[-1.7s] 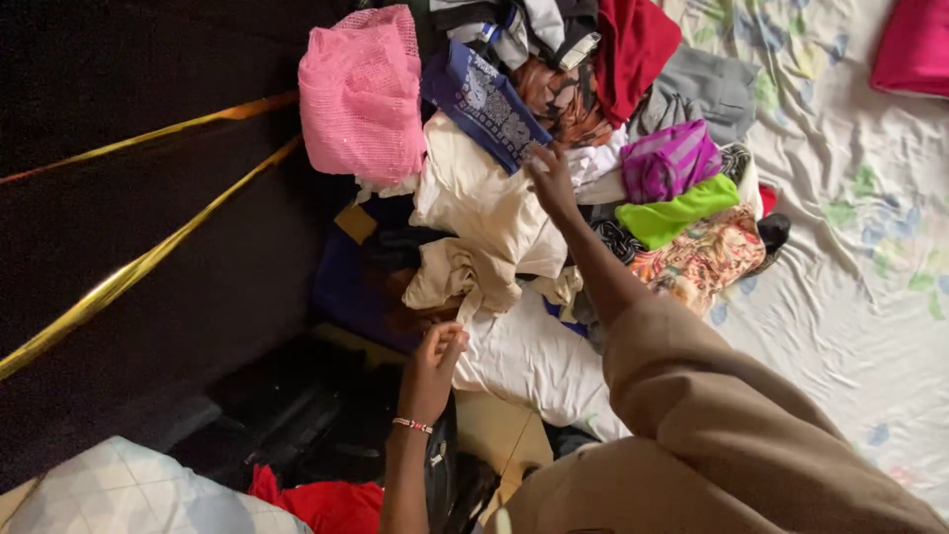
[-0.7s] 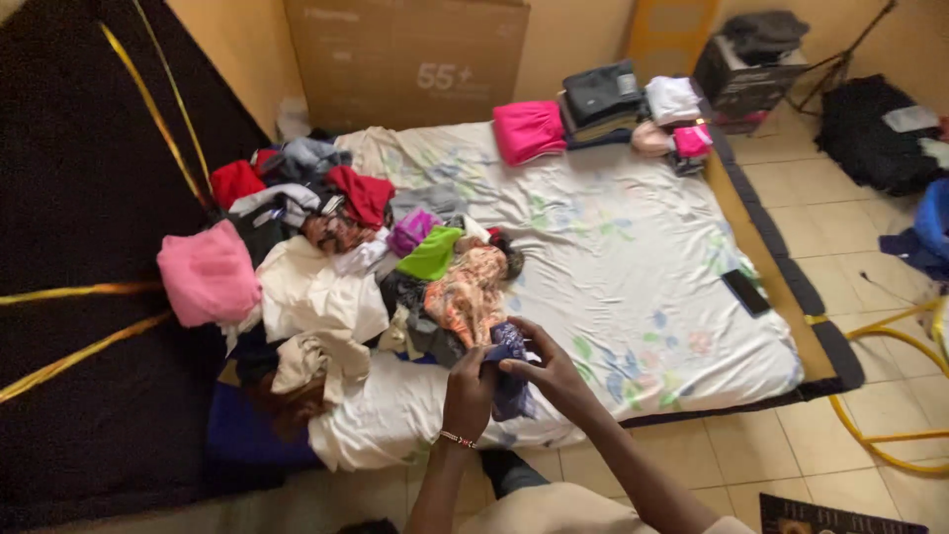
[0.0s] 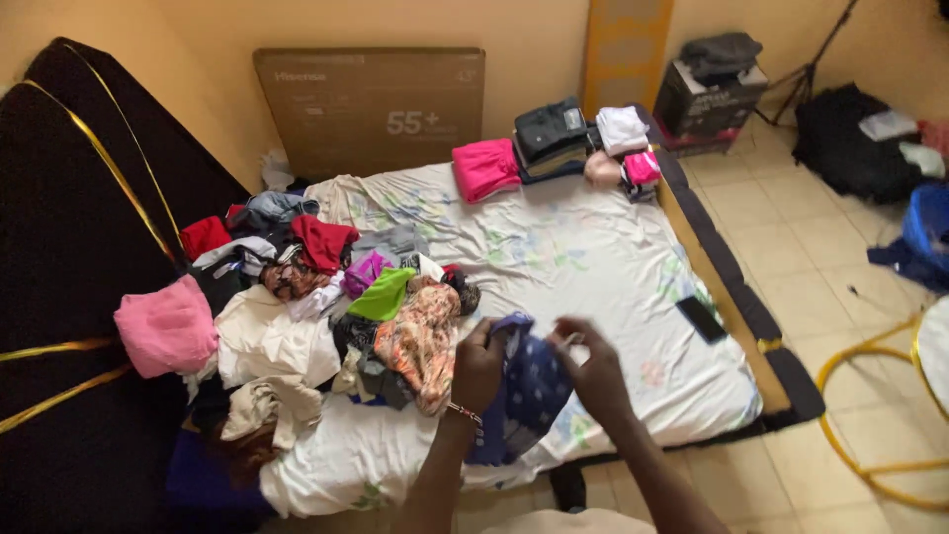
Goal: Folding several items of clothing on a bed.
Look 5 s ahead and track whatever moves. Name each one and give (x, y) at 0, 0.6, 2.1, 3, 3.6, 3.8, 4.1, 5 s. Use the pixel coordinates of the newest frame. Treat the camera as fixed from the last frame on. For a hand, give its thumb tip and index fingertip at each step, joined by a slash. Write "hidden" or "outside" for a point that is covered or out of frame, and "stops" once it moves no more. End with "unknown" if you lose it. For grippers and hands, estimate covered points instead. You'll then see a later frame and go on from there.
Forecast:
navy blue paisley bandana: (519, 389) (522, 301) (395, 288) (527, 268) (630, 284) (630, 312) (638, 335) (555, 284)
left hand: (504, 326)/(510, 326) (521, 278)/(519, 279) (341, 232)/(346, 225) (418, 232)/(421, 227) (479, 303)/(479, 300) (484, 315)/(484, 311) (489, 314)/(487, 306) (456, 262)/(454, 261)
right hand: (552, 342)/(559, 321) (523, 296)/(519, 292) (434, 268)/(448, 260) (679, 238)/(677, 237) (785, 265)/(767, 257) (806, 279)/(790, 270) (816, 276)/(799, 269) (625, 216)/(624, 216)

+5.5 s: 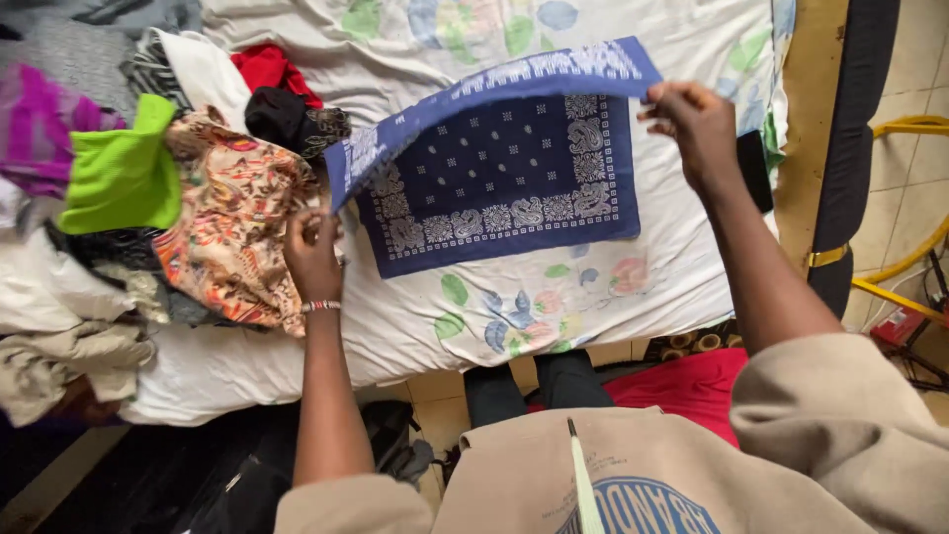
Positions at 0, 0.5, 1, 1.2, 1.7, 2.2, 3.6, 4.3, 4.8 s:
navy blue paisley bandana: (494, 156) (536, 148) (531, 147) (525, 145) (532, 156) (575, 273) (528, 231) (596, 220) (601, 212)
left hand: (327, 210)/(323, 209) (403, 225)/(398, 223) (412, 240)/(409, 236) (423, 246)/(416, 232) (416, 250)/(418, 239) (417, 296)/(418, 288) (397, 211)/(394, 219) (600, 141)/(590, 153) (621, 126)/(611, 137)
right hand: (657, 86)/(652, 89) (693, 188)/(697, 181) (678, 191)/(683, 191) (663, 198)/(672, 181) (685, 196)/(683, 187) (742, 205)/(733, 206) (451, 332)/(455, 328) (637, 275)/(636, 273) (657, 253)/(653, 254)

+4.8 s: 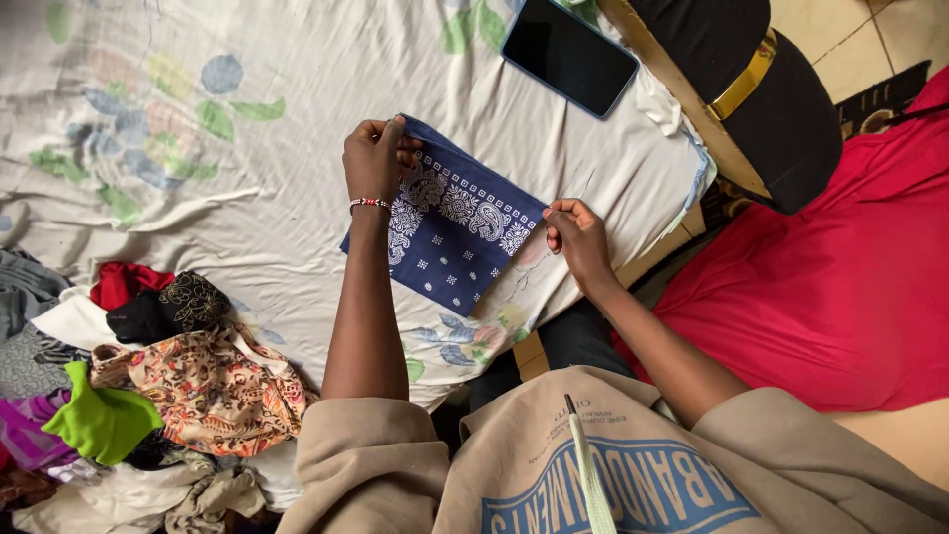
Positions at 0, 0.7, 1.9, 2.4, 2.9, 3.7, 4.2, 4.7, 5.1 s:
navy blue paisley bandana: (449, 217) (449, 206) (440, 254) (432, 209) (424, 219) (426, 222) (428, 357) outside outside
left hand: (398, 115)/(402, 131) (409, 133)/(397, 102) (432, 351)/(422, 338) (372, 226)/(367, 223) (364, 233)/(354, 232) (384, 241)/(383, 239) (347, 376)/(349, 372) outside outside
right hand: (548, 211)/(548, 211) (519, 200)/(543, 199) (533, 287)/(522, 274) (470, 155)/(479, 150) (459, 170)/(456, 158) (463, 177)/(476, 170) (484, 310)/(488, 294) outside outside

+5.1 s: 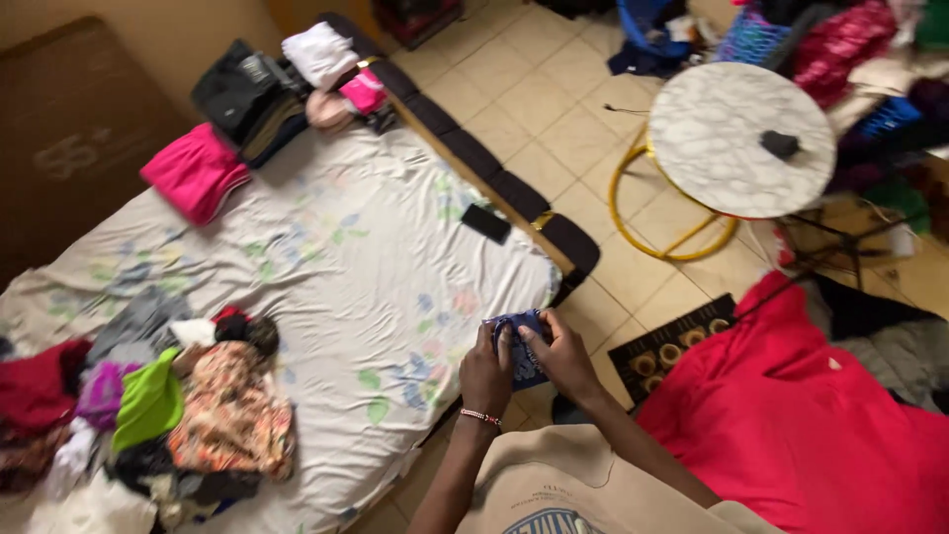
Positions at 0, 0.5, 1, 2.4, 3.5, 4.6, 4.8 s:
navy blue paisley bandana: (517, 346) (720, 240) (764, 136) outside outside outside outside
left hand: (505, 330)/(497, 327) (696, 253)/(690, 254) (724, 142)/(737, 128) outside outside outside/(290, 6) (308, 8)/(309, 20)
right hand: (524, 328)/(530, 324) (689, 272)/(695, 256) (788, 160)/(779, 151) outside outside outside outside

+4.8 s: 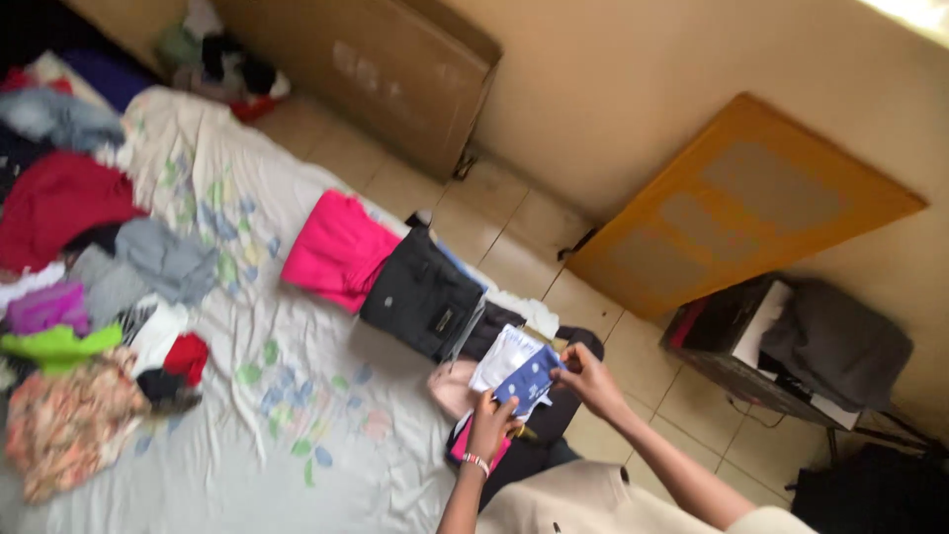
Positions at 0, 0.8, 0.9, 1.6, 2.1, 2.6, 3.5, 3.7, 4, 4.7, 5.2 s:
navy blue paisley bandana: (528, 381) (509, 320) (508, 327) (416, 321) stops
left hand: (516, 401)/(509, 391) (503, 349)/(491, 351) (500, 351)/(488, 354) (474, 441)/(470, 438) outside outside outside outside outside outside outside
right hand: (555, 374)/(561, 364) (528, 312)/(532, 308) (523, 313)/(528, 308) (565, 368)/(565, 362) outside outside outside outside outside outside outside

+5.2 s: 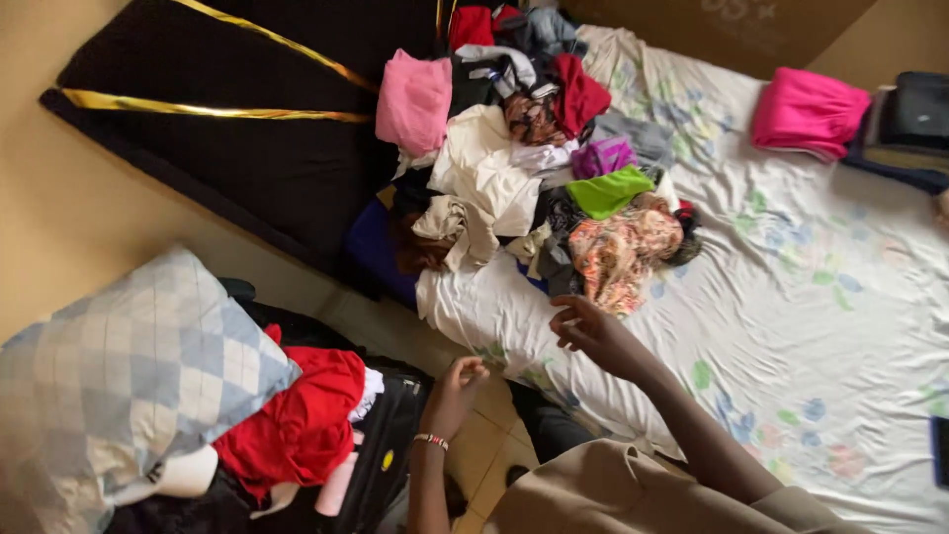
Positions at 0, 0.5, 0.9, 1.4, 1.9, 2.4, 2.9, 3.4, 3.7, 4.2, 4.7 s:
small white garment: (543, 156) (543, 156) (543, 156) (554, 141) (513, 272) (627, 406) (803, 505) outside outside outside outside
left hand: (486, 372)/(479, 364) (446, 269)/(442, 271) (460, 217)/(460, 223) (466, 243)/(468, 246) (532, 275)/(526, 261) (717, 497)/(704, 497) (747, 521)/outside outside outside outside outside
right hand: (560, 327)/(552, 305) (499, 243)/(501, 235) (536, 167)/(537, 169) (537, 159)/(540, 162) (511, 280)/(495, 260) (682, 447)/(654, 421) outside outside outside outside outside

